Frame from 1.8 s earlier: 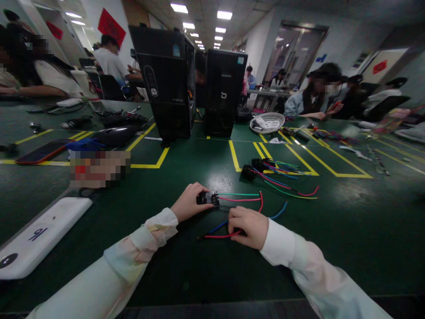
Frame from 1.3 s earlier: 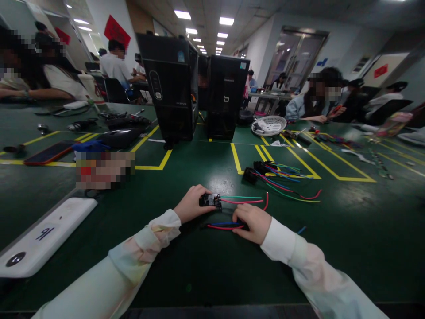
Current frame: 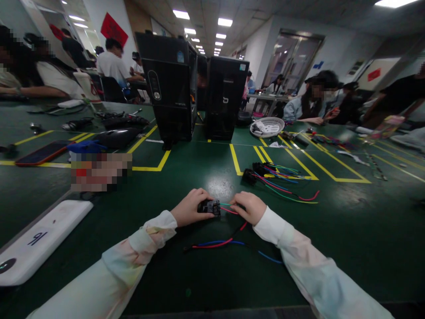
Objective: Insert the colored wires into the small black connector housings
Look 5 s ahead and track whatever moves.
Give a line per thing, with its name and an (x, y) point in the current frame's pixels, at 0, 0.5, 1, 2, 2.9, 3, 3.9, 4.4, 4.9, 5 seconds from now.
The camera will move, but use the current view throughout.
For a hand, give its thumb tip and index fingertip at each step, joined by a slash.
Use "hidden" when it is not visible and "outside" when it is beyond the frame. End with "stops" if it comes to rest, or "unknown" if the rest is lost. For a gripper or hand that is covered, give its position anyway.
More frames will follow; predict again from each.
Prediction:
right hand: (231, 207)/(231, 208) (233, 205)/(236, 206) (233, 206)/(235, 207) (238, 205)/(238, 206) (246, 204)/(247, 203) (244, 206)/(244, 206) (243, 198)/(238, 199) (243, 199)/(238, 199) (242, 201)/(237, 201) (241, 203)/(237, 204)

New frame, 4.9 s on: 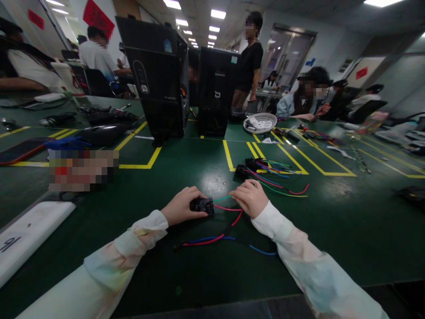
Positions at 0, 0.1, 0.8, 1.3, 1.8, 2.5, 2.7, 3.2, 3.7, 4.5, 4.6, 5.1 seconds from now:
right hand: (233, 196)/(229, 196) (232, 199)/(229, 200) (236, 198)/(233, 198) (232, 193)/(228, 193) (224, 206)/(223, 206) (224, 204)/(226, 204) (229, 196)/(224, 196) (234, 195)/(233, 195) (236, 196)/(232, 194) (224, 202)/(220, 202) stops

